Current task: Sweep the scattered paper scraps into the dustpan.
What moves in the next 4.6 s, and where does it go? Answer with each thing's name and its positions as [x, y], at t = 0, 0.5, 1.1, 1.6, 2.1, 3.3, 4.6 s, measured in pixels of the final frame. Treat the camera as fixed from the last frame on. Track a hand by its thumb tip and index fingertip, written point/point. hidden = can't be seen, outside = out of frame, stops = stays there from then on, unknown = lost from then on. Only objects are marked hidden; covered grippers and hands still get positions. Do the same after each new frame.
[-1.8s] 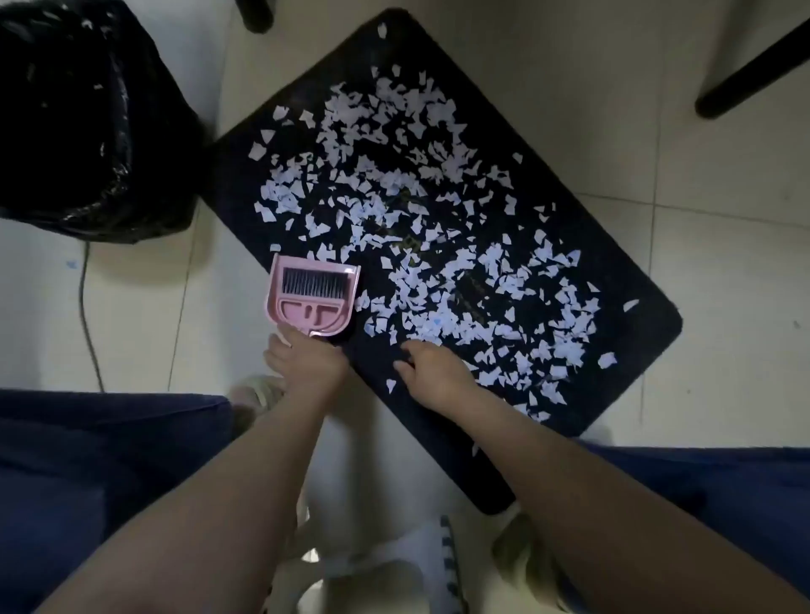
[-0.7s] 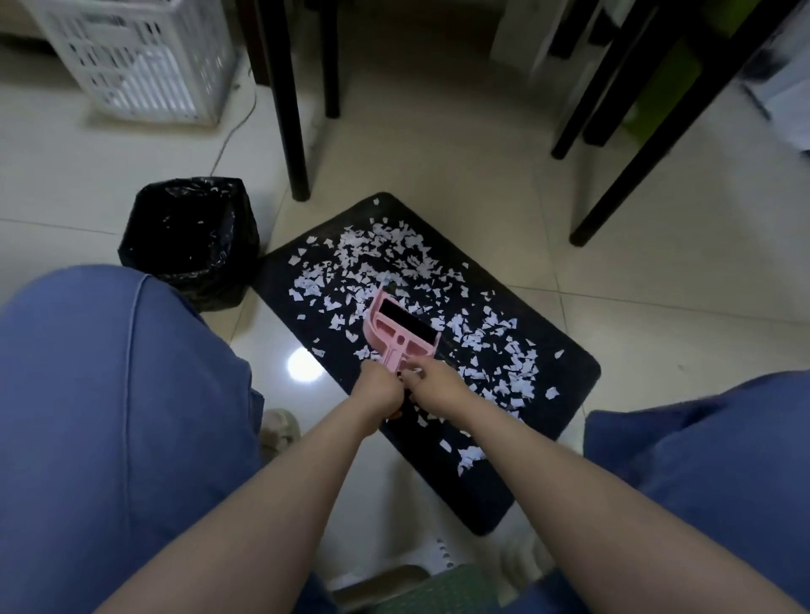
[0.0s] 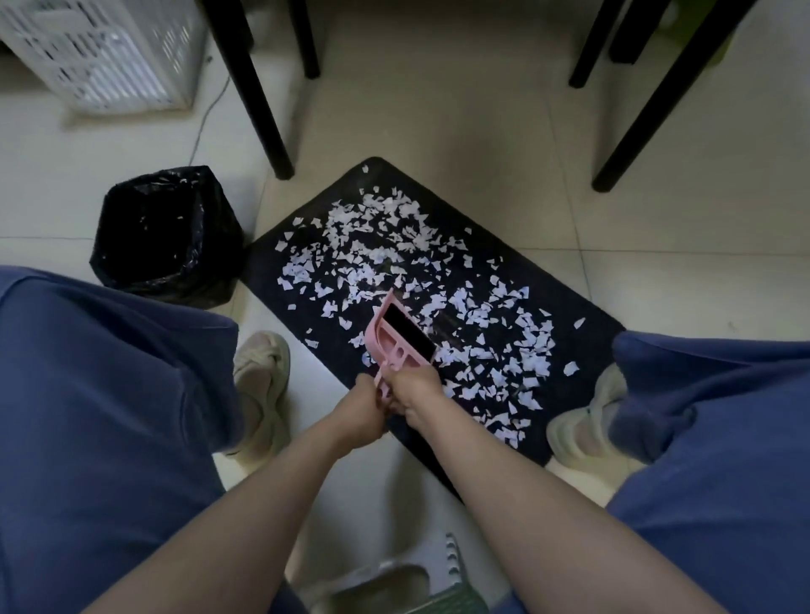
pink dustpan: [396, 338] [418, 333] [411, 344] [412, 376] [414, 390] [411, 393] [430, 407]
small pink hand brush: [404, 341] [423, 332] [439, 354] [493, 401] [486, 452] [476, 478] [511, 444]
left hand: [388, 399]/[379, 398] [415, 390]/[409, 395] [419, 390]/[410, 401] [384, 422]/[395, 415] [385, 411]/[385, 410] [382, 402]/[385, 396] [413, 394]/[405, 407]
right hand: [383, 374]/[384, 379] [418, 368]/[415, 374] [410, 373]/[424, 375] [481, 418]/[494, 415] [491, 455]/[517, 441] [481, 452]/[482, 463] [535, 445]/[521, 449]

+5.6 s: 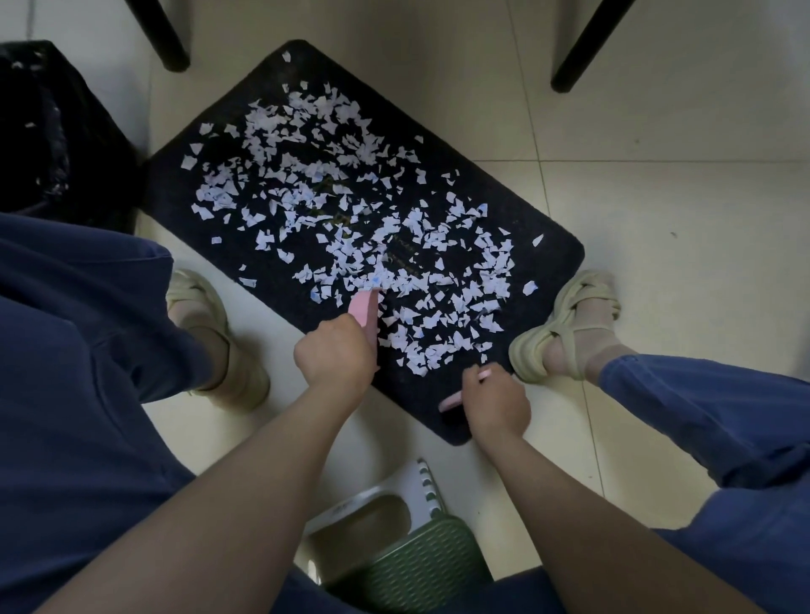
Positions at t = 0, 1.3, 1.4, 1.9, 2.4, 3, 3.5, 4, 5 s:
pink dustpan: [366, 317] [347, 316] [348, 317] [364, 340] [389, 344] [389, 322] [400, 322] [409, 316] [404, 327]
small pink hand brush: [458, 396] [416, 383] [406, 355] [412, 353] [431, 352] [468, 389] [481, 383] [504, 357] [514, 356]
white paper scraps: [357, 228] [348, 223] [348, 224] [350, 220] [358, 223] [360, 221] [363, 218] [364, 212] [365, 210]
left hand: [352, 318]/[346, 336] [335, 315]/[330, 332] [340, 313]/[331, 334] [348, 332]/[339, 347] [367, 333]/[360, 347] [374, 323]/[364, 341] [381, 324]/[371, 336] [396, 311]/[383, 330] [386, 311]/[373, 323]
right hand: [478, 366]/[476, 381] [428, 353]/[431, 370] [420, 332]/[417, 349] [429, 331]/[424, 348] [447, 346]/[436, 355] [489, 358]/[487, 370] [495, 363]/[493, 368] [500, 355]/[506, 352] [511, 347]/[523, 348]

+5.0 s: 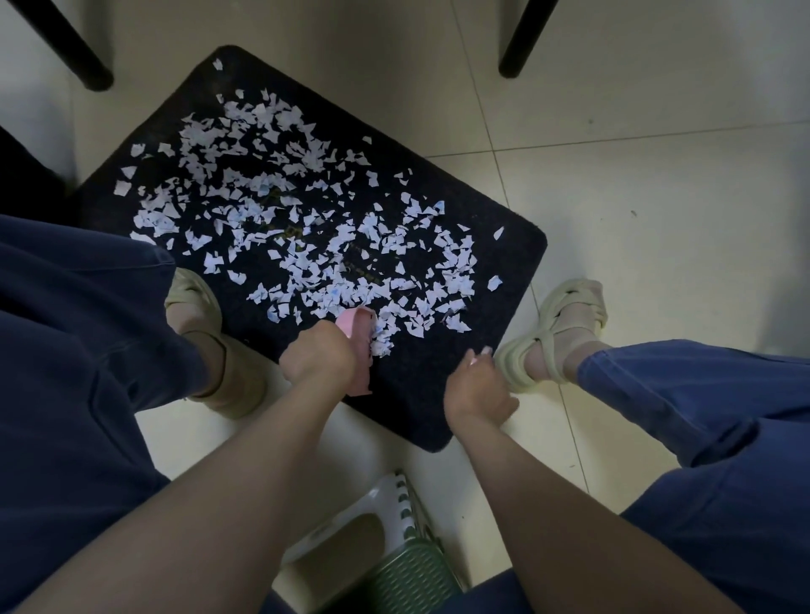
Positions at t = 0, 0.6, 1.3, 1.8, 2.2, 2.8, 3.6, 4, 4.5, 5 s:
pink dustpan: [359, 344] [358, 344] [352, 347] [368, 339] [377, 342] [361, 310] [362, 301] [363, 302] [357, 306] [384, 295]
small pink hand brush: [480, 358] [468, 337] [421, 336] [449, 350] [451, 356] [455, 329] [491, 313] [458, 300] [444, 300] [461, 312]
left hand: [337, 331]/[326, 343] [337, 330]/[328, 342] [332, 336]/[322, 350] [338, 344]/[339, 342] [346, 347]/[349, 343] [338, 299]/[328, 307] [346, 301]/[334, 304] [346, 296]/[333, 306] [339, 296]/[325, 305] [363, 283]/[356, 293]
right hand: [474, 350]/[488, 349] [468, 337]/[467, 339] [441, 320]/[424, 333] [489, 332]/[472, 346] [471, 335]/[456, 354] [453, 323]/[447, 336] [489, 315]/[495, 316] [463, 295]/[458, 305] [455, 287]/[447, 304] [484, 286]/[474, 304]

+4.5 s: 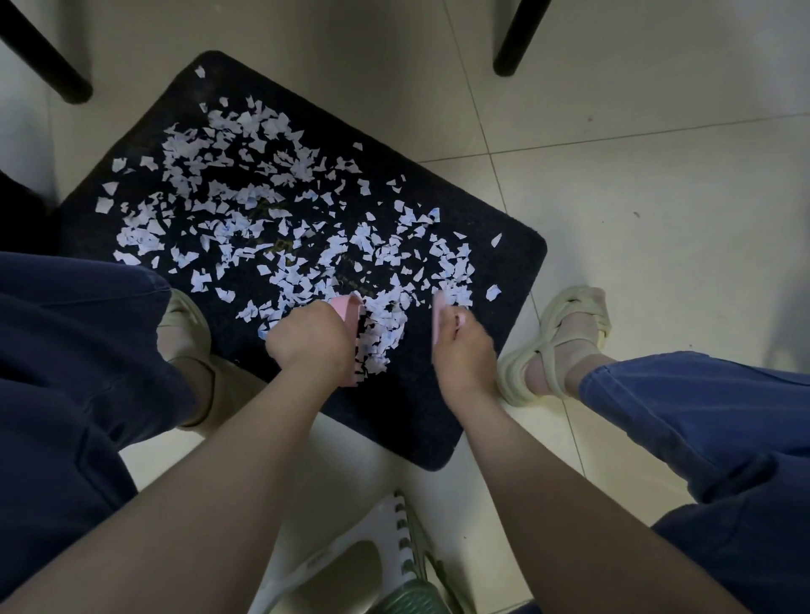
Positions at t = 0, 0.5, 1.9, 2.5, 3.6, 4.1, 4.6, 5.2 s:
pink dustpan: [348, 328] [376, 316] [377, 319] [377, 318] [378, 317] stops
small pink hand brush: [439, 318] [457, 330] [456, 309] [485, 299] [447, 304] [442, 313] [443, 312] [505, 308]
left hand: [328, 319]/[315, 329] [353, 304]/[346, 314] [351, 305]/[338, 306] [352, 304]/[336, 303] [357, 304]/[338, 307] [359, 297]/[338, 306] [354, 300]/[342, 312] [353, 309]/[344, 308]
right hand: [451, 305]/[443, 322] [481, 302]/[471, 320] [461, 304]/[452, 314] [494, 293]/[482, 307] [466, 297]/[453, 307] [468, 294]/[455, 305] [472, 294]/[460, 303] [521, 301]/[499, 317]

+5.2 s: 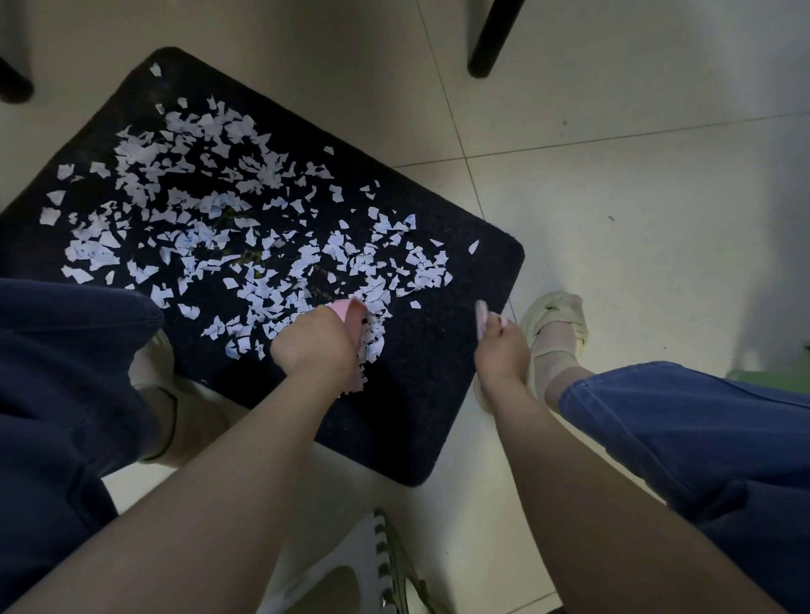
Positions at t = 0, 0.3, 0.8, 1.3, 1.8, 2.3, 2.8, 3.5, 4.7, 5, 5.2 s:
pink dustpan: [353, 329] [352, 329] [352, 329] [352, 329] [351, 329] [351, 331] [347, 320] [362, 283] stops
small pink hand brush: [483, 320] [505, 320] [458, 312] [423, 316] [435, 303] [429, 295] [437, 297] [506, 280] [434, 277] [499, 270] [436, 277]
white paper scraps: [256, 235] [256, 235] [256, 235] [255, 235] [257, 235] [254, 234] [248, 235] [259, 223] stops
left hand: [325, 328]/[315, 327] [331, 318]/[315, 327] [328, 316]/[314, 329] [329, 316]/[315, 330] [328, 317]/[316, 330] [330, 316]/[316, 331] [323, 302]/[312, 320] [332, 275]/[327, 275] [338, 264]/[326, 272] stops
right hand: [499, 313]/[478, 330] [521, 313]/[507, 325] [476, 307]/[465, 314] [443, 304]/[434, 319] [448, 300]/[433, 316] [439, 288]/[433, 317] [459, 281]/[445, 299] [508, 277]/[495, 282] [447, 268]/[437, 280] [506, 263]/[491, 281] [452, 259]/[446, 278]

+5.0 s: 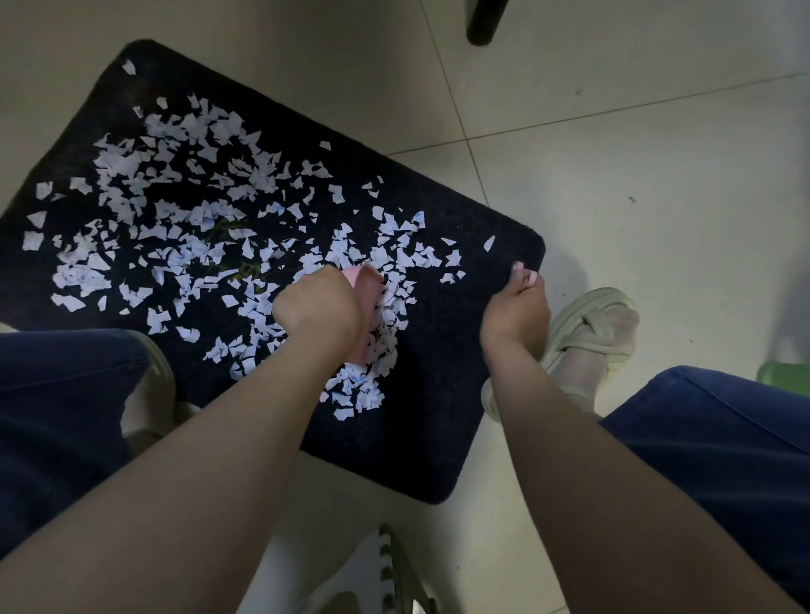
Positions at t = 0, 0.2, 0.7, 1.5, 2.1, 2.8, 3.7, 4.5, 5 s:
pink dustpan: [366, 301] [368, 299] [368, 300] [365, 303] [369, 301] [366, 300] [368, 291] [363, 289] [330, 347]
small pink hand brush: [520, 276] [449, 285] [435, 283] [472, 278] [472, 273] [437, 268] [529, 238] [414, 234] [412, 255]
white paper scraps: [247, 241] [248, 239] [247, 238] [247, 238] [248, 238] [247, 236] [243, 241] [238, 238] [210, 268]
left hand: [336, 286]/[323, 293] [341, 284]/[328, 294] [339, 285]/[328, 294] [334, 290]/[325, 292] [341, 283]/[332, 297] [338, 283]/[332, 296] [341, 281]/[331, 294] [335, 282]/[324, 293] [293, 361]/[298, 356]
right hand: [528, 268]/[511, 287] [467, 266]/[460, 286] [453, 268]/[446, 283] [489, 265]/[476, 284] [487, 260]/[472, 280] [462, 248]/[451, 261] [534, 234]/[522, 236] [423, 224]/[419, 243] [419, 239]/[420, 261]

